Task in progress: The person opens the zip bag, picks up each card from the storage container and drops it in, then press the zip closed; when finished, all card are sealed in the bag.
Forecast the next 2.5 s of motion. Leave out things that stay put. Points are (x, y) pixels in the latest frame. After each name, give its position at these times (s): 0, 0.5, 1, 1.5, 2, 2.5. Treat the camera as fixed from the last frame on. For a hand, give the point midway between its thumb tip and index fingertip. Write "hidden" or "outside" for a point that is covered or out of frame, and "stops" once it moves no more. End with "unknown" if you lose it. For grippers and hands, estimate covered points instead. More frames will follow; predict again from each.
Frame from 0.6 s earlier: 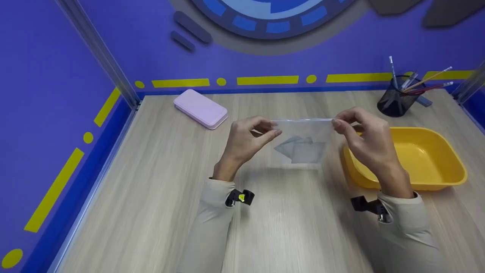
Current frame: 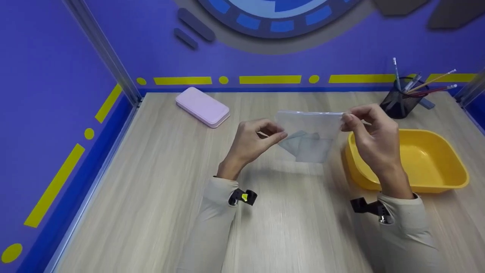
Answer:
clear zip bag with white cards: (306, 136) (303, 132) (295, 120) (293, 127) (289, 145) hidden
left hand: (287, 137) (280, 131) (272, 119) (267, 119) (271, 141) unknown
right hand: (349, 119) (340, 117) (326, 127) (317, 131) (308, 147) unknown

